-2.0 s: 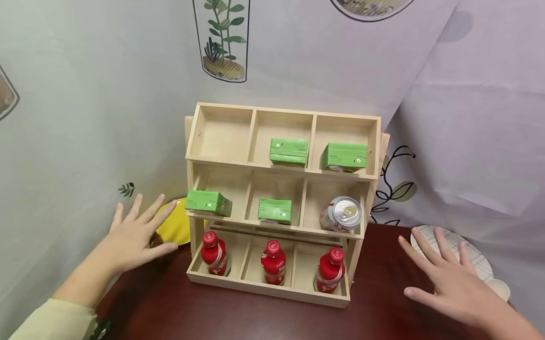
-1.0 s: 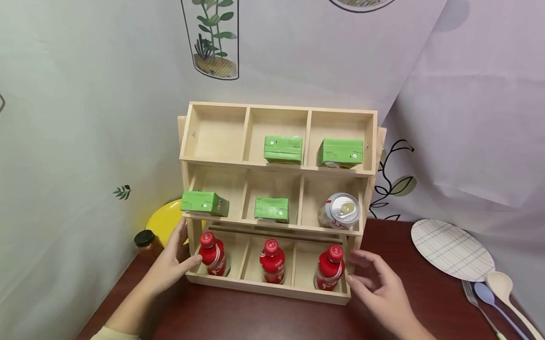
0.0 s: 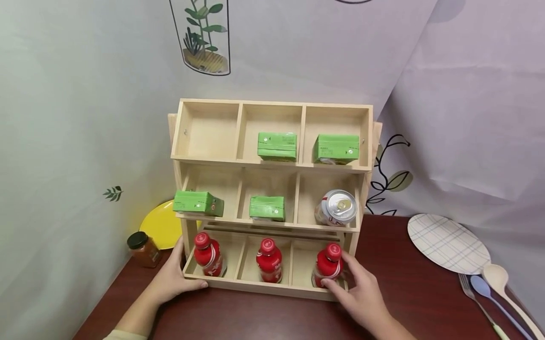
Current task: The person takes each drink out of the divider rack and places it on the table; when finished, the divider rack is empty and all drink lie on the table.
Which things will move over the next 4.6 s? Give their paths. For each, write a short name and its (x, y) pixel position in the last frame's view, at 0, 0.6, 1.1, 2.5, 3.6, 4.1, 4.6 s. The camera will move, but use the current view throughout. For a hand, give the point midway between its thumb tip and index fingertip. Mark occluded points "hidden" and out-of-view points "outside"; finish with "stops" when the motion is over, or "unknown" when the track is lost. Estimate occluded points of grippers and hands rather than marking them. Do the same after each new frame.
red plastic drink bottle: (328, 265) (331, 266) (344, 260) (377, 243) (374, 240) (374, 230) (374, 221)
right hand: (326, 270) (329, 271) (346, 263) (381, 245) (376, 243) (376, 232) (375, 224)

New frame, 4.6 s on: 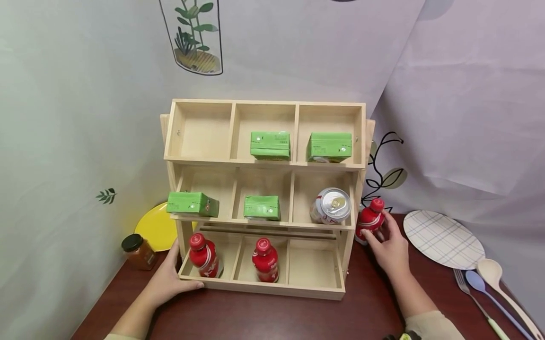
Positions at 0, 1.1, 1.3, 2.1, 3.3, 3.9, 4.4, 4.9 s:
red plastic drink bottle: (370, 219) (370, 207) stops
right hand: (371, 222) (373, 211) (374, 211) (371, 216) (376, 229) (365, 258) (357, 272) (343, 278)

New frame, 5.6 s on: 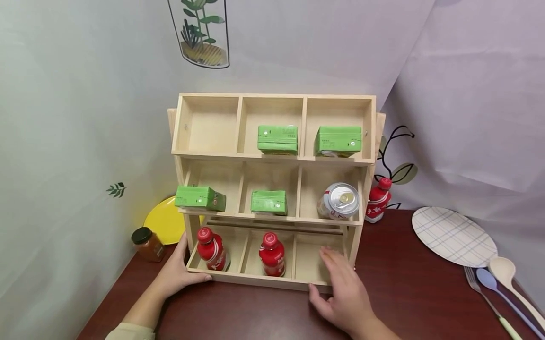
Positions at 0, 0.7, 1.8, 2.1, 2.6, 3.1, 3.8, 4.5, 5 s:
red plastic drink bottle: (272, 255) (272, 255) (270, 259) (276, 259) (288, 262) (296, 273) (321, 278) (343, 282) (365, 279)
right hand: (315, 273) (274, 268) (266, 261) (272, 262) (282, 263) (293, 274) (319, 281) (339, 285) (362, 282)

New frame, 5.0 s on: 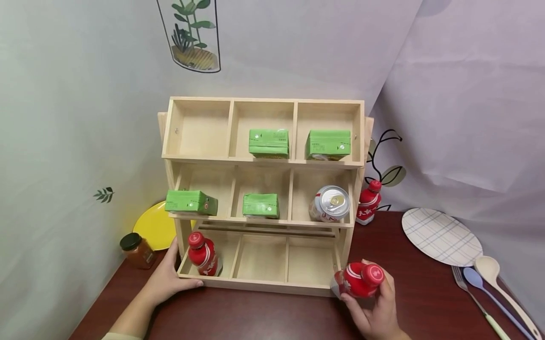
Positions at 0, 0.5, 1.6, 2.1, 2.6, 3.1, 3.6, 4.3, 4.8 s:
red plastic drink bottle: (357, 280) (371, 276) (383, 264) (387, 255) (391, 244) (395, 231) (396, 222) (395, 212) (395, 209)
right hand: (354, 283) (367, 278) (384, 267) (387, 261) (389, 251) (394, 237) (394, 229) (393, 220) (391, 218)

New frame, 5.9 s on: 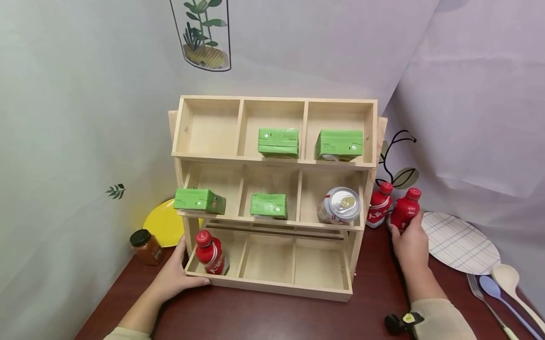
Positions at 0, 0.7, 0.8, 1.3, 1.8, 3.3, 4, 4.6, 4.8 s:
right hand: (404, 219) (409, 218) (407, 219) (406, 223) (396, 237) (356, 287) (336, 287) (300, 289) (287, 291)

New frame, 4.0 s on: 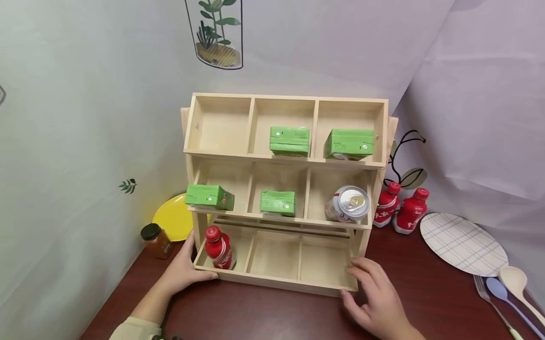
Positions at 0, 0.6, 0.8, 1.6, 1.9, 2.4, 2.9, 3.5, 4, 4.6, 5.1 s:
red plastic drink bottle: (219, 247) (219, 247) (219, 247) (219, 247) (219, 247) (219, 247) (219, 247) (219, 246) (219, 247) (223, 255) (233, 261)
right hand: (343, 284) (307, 286) (294, 287) (259, 283) (250, 276) (237, 263) (219, 261) (217, 249) (216, 251) (222, 257) (231, 262)

